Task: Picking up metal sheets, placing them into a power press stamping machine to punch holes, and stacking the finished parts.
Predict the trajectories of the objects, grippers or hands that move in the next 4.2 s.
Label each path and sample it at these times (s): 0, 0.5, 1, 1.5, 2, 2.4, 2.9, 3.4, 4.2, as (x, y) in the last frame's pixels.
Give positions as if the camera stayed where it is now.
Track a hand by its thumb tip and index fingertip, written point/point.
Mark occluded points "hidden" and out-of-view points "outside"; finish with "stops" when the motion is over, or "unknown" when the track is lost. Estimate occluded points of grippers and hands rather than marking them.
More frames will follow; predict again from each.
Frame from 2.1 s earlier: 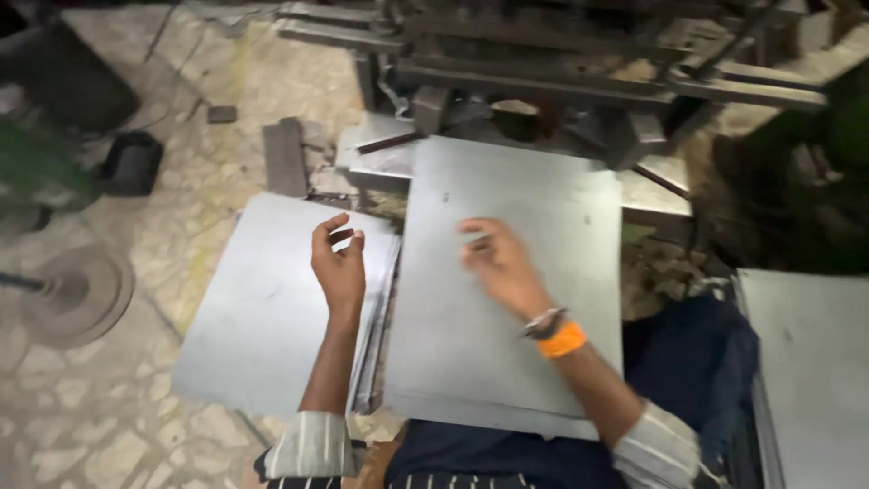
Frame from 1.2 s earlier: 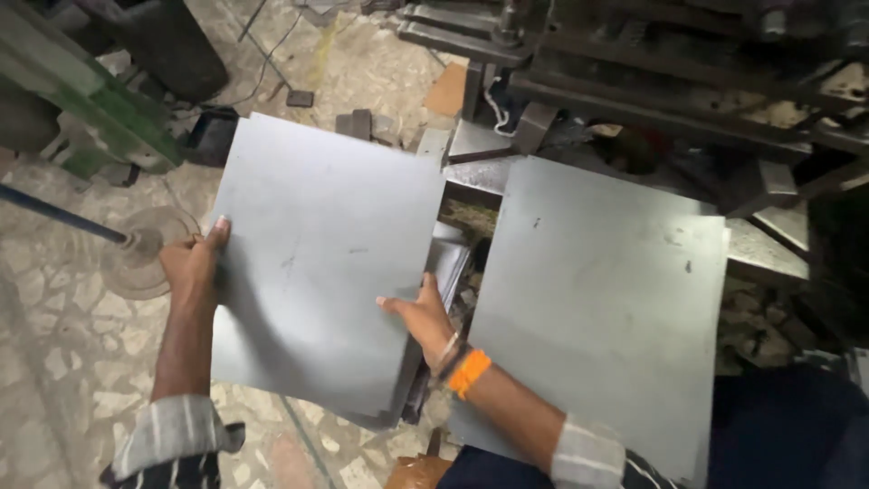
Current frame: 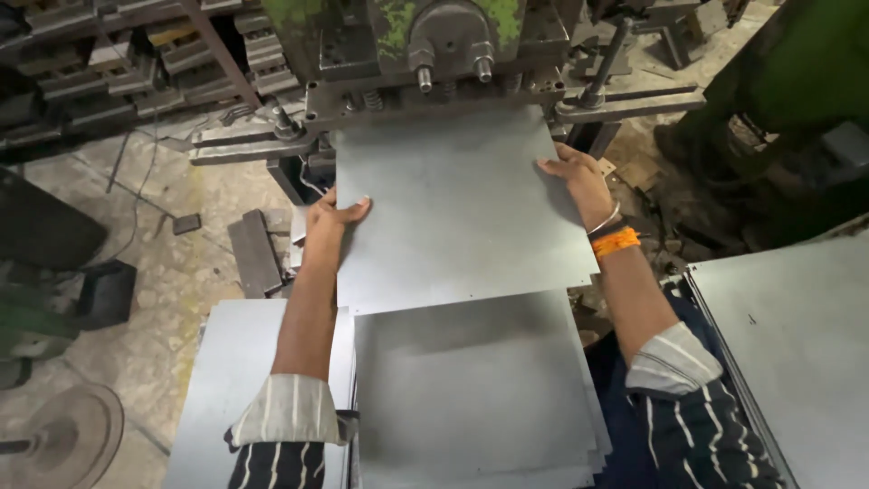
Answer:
grey notched metal sheet: (455, 201) (451, 201) (459, 192) (456, 343) (485, 350) stops
grey notched metal sheet: (261, 401) (261, 401) (261, 401) (261, 401) (261, 401) (278, 428) (238, 407) (357, 349) (457, 205)
left hand: (369, 203)/(356, 187) (368, 201)/(354, 184) (370, 187)/(355, 174) (351, 391)/(325, 348) (259, 375)/(230, 356) (175, 418)/(127, 450) (116, 418)/(99, 433) (212, 444)/(217, 412) (385, 214)/(367, 199)
right hand: (533, 158)/(532, 144) (531, 163)/(534, 147) (541, 156)/(552, 139) (551, 339)/(553, 303) (358, 399)/(352, 351) (275, 427)/(301, 390) (280, 426)/(321, 397) (440, 349)/(439, 307) (536, 174)/(538, 153)

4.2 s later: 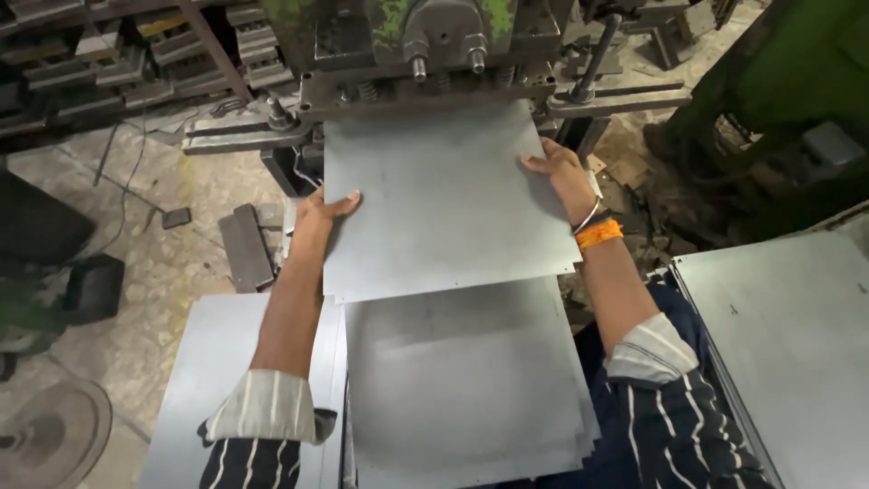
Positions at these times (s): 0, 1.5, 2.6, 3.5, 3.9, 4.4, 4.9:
grey notched metal sheet: (441, 194) (444, 188) (399, 388) stops
grey notched metal sheet: (247, 401) (247, 401) (247, 401) (211, 399) (411, 315) (437, 201) (437, 199)
left hand: (367, 200)/(351, 186) (368, 192)/(356, 179) (227, 372)/(192, 364) (79, 426)/(85, 437) (307, 364)/(297, 328) (354, 205)/(343, 199) (356, 193)/(344, 181)
right hand: (517, 161)/(520, 141) (516, 153)/(522, 134) (250, 435)/(251, 413) (250, 407)/(274, 373) (498, 299)/(503, 274) (519, 160)/(524, 147) (513, 154)/(514, 146)

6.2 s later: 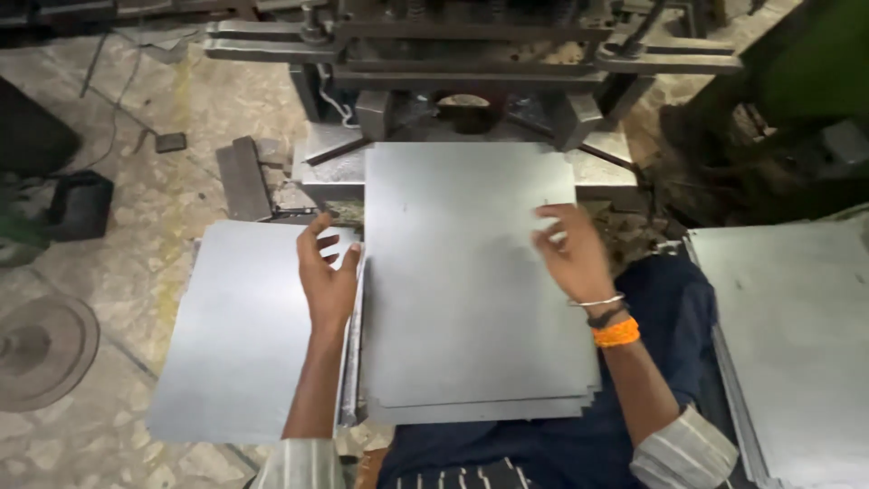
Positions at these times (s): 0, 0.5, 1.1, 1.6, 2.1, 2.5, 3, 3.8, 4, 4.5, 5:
grey notched metal sheet: (255, 330) (255, 330) (227, 293) (492, 202) (497, 115) (503, 114) (495, 113) (493, 234) (480, 267) stops
left hand: (358, 250)/(328, 218) (239, 294)/(187, 297) (113, 285)/(120, 307) (385, 237)/(370, 197) (416, 113)/(398, 91) (423, 101)/(402, 80) (411, 100)/(391, 81) (405, 246)/(386, 217) (382, 274)/(354, 241) (298, 248)/(289, 237) (182, 298)/(176, 320)
right hand: (534, 237)/(535, 211) (299, 309)/(316, 296) (298, 320)/(320, 289) (595, 200)/(596, 183) (591, 83)/(588, 78) (592, 77)/(592, 69) (591, 81)/(594, 80) (579, 223)/(589, 192) (555, 256)/(577, 230) (329, 282)/(329, 264) (330, 318)/(350, 308)

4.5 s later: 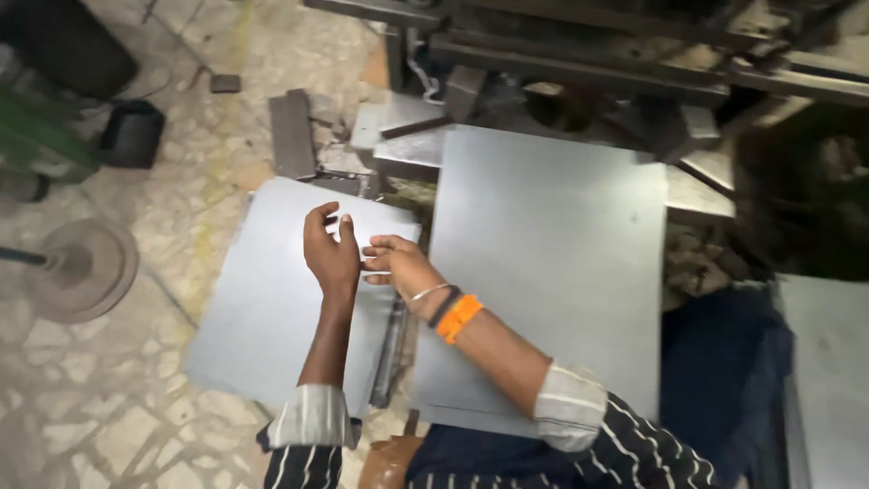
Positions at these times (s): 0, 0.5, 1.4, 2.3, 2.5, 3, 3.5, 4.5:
grey notched metal sheet: (299, 296) (299, 290) (575, 183) (584, 120) (580, 115) (575, 95) (548, 251) (541, 263)
grey notched metal sheet: hidden hidden (316, 270) (316, 270) (316, 270) (316, 270) (316, 270) (314, 293)
left hand: (346, 220)/(339, 207) (218, 251)/(209, 272) (493, 193)/(478, 144) (522, 84)/(505, 70) (513, 85)/(496, 71) (500, 70)/(486, 53) (476, 258)/(456, 221) (251, 253)/(211, 283)
right hand: (373, 260)/(374, 240) (362, 292)/(381, 284) (685, 182)/(694, 171) (696, 89)/(696, 86) (694, 76)/(695, 75) (695, 69)/(703, 52) (654, 257)/(669, 224) (336, 283)/(349, 274)

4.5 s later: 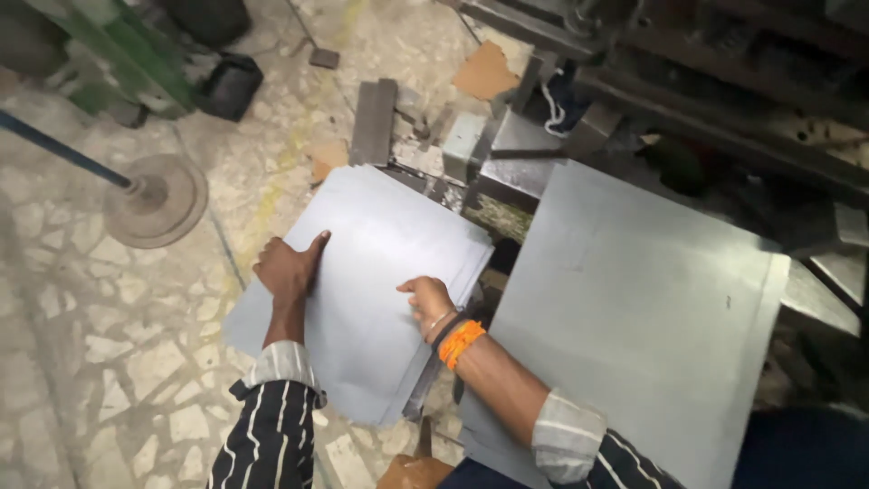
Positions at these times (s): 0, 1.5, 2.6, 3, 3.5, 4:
grey notched metal sheet: (373, 288) (329, 238) (714, 185) (704, 177) (703, 181) (707, 171)
left hand: (330, 233)/(283, 249) (252, 172)/(241, 190) (680, 150)/(668, 122) (673, 131)/(658, 104) (667, 126)/(649, 104) (666, 120)/(649, 97)
right hand: (401, 288)/(413, 281) (409, 295)/(445, 271) outside outside outside outside

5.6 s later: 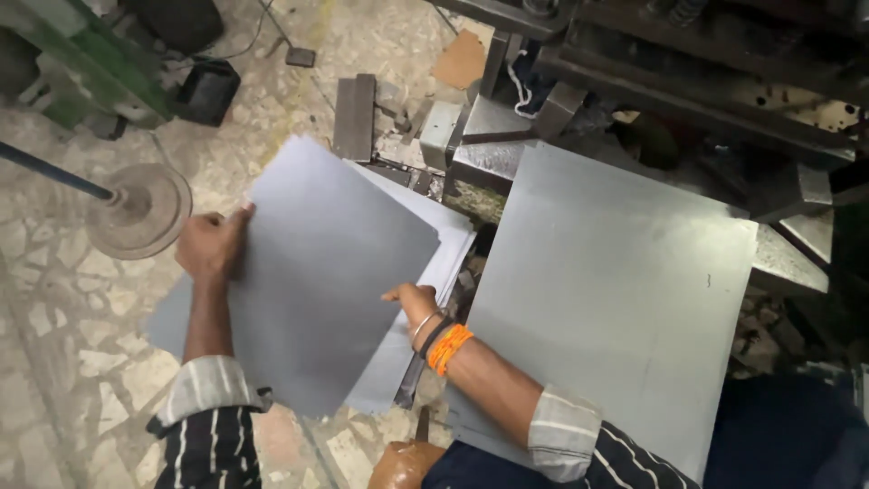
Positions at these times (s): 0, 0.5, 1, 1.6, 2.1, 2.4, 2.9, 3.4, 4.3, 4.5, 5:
grey notched metal sheet: (326, 276) (445, 237) (709, 223) (708, 160) (698, 164) (676, 159) (671, 164) (635, 296) (592, 325) stops
grey notched metal sheet: (421, 258) (421, 258) (421, 258) (421, 258) (421, 258) (421, 258) (421, 258) (421, 258) (421, 258) (322, 283) (347, 298)
left hand: (249, 214)/(235, 238) (325, 202)/(330, 213) (629, 217)/(627, 169) (646, 123)/(629, 103) (653, 117)/(637, 101) (637, 108)/(619, 94) (624, 109)/(605, 93) (589, 306)/(558, 259) (302, 253)/(255, 256) (255, 243)/(228, 267) (215, 247)/(216, 265)
right hand: (387, 296)/(410, 290) (581, 264)/(580, 253) outside/(868, 228) outside outside outside/(863, 137) (855, 151)/(849, 148) (809, 343)/(822, 312) (395, 278)/(419, 276) (384, 298)/(411, 296) (440, 323)/(469, 270)

